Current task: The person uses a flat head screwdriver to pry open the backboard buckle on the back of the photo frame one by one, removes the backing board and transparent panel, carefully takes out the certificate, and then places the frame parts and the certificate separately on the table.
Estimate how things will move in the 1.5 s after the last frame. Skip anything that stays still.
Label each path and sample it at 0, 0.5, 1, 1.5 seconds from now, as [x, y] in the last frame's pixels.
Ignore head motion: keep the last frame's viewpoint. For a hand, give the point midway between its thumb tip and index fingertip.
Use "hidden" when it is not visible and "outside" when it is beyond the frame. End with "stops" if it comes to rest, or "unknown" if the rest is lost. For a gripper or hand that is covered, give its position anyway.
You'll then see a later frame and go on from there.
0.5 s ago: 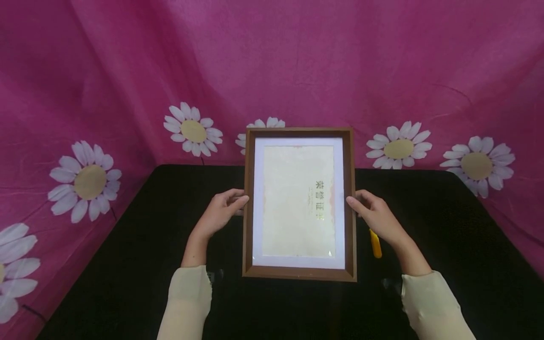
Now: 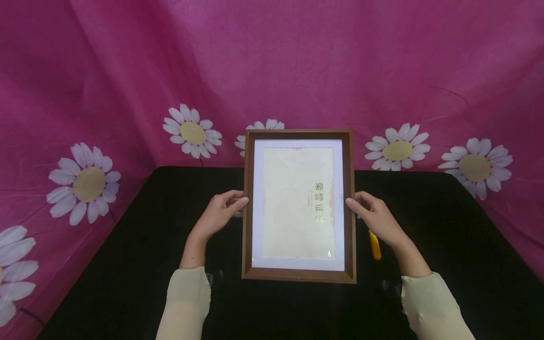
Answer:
wooden photo frame: [298, 205] [300, 205] [301, 199] [304, 190]

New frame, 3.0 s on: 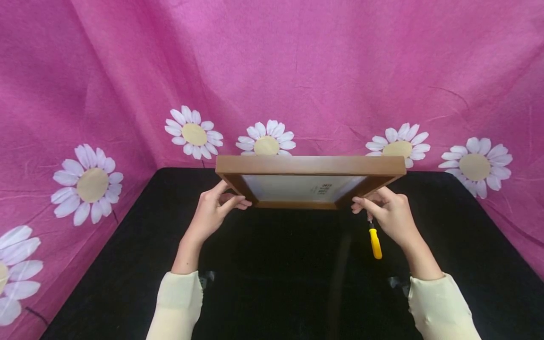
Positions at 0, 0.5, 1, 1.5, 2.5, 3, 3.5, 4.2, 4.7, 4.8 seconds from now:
wooden photo frame: [306, 183] [304, 193] [301, 198] [298, 204] [295, 206] [295, 215] [292, 221] [290, 227] stops
left hand: [250, 190] [248, 188] [244, 187] [245, 188] [247, 194] [250, 204] [250, 206] [251, 212] stops
right hand: [355, 198] [354, 191] [353, 193] [353, 191] [349, 195] [343, 203] [340, 208] [335, 211] stops

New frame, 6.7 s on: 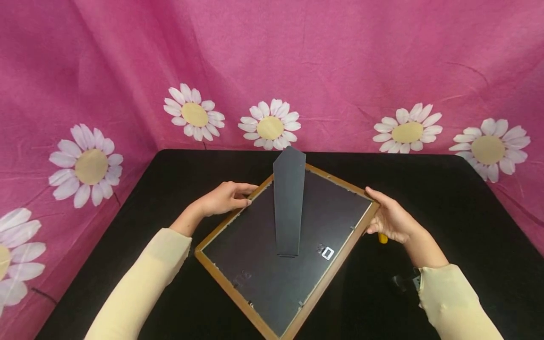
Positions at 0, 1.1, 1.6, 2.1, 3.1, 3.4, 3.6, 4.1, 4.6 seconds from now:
wooden photo frame: [287, 236] [294, 208] [296, 201] [294, 210] [293, 260] [298, 246] [304, 217] [308, 202] [299, 210]
left hand: [259, 195] [230, 187] [224, 174] [221, 179] [239, 183] [234, 177] [224, 175] [229, 165] [238, 152]
right hand: [362, 195] [377, 189] [376, 193] [380, 198] unknown

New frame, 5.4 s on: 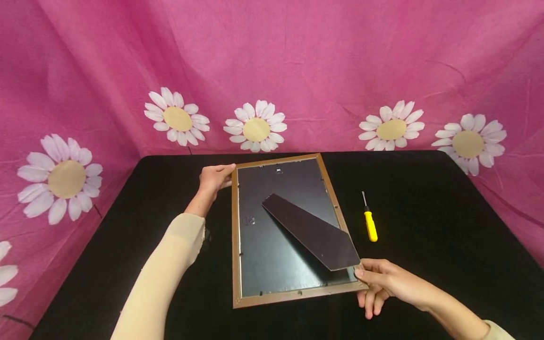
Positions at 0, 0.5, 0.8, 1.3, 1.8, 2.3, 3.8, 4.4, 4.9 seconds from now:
wooden photo frame: [291, 227] [292, 231] [293, 233] [293, 236] stops
yellow-handled screwdriver: [369, 218] [369, 218] [369, 218] [369, 218] [369, 218] [369, 218] [366, 203] [325, 180] [291, 182]
left hand: [239, 166] [244, 173] [247, 174] [250, 177] stops
right hand: [354, 275] [351, 281] [353, 285] [357, 289] [357, 289] [363, 264] [378, 228] [347, 208] [317, 207]

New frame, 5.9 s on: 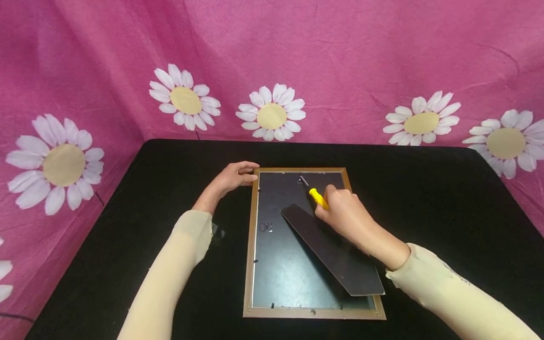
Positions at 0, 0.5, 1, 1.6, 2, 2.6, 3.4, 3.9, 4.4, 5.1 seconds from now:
yellow-handled screwdriver: [314, 193] [316, 190] [313, 192] [313, 192] [313, 192] [310, 190] [305, 172] [299, 159] [301, 185] [305, 164]
right hand: [324, 203] [324, 201] [323, 202] [323, 203] [323, 202] [320, 198] [312, 174] [299, 156] [303, 201] [307, 170]

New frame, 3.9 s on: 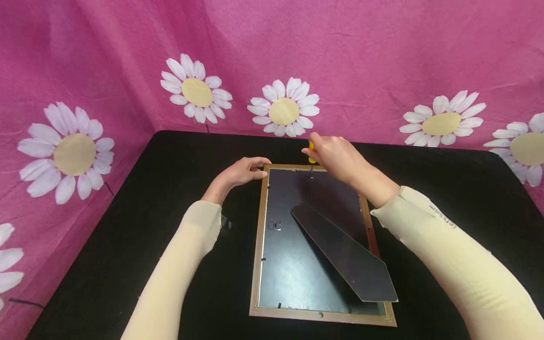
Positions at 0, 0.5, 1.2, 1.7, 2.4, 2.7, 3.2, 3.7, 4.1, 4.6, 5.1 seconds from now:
wooden photo frame: [317, 240] [317, 240] [319, 238] [319, 239] [319, 238] [319, 238] [325, 234] [325, 234] [326, 233] [326, 235] [325, 238]
yellow-handled screwdriver: [312, 157] [313, 185] [318, 162] [314, 150] [316, 183] [316, 186] [316, 162] [309, 146] [311, 142] [327, 153] [329, 164]
right hand: [312, 154] [314, 201] [320, 169] [315, 149] [317, 189] [318, 196] [316, 172] [311, 148] [312, 141] [328, 158] [331, 170]

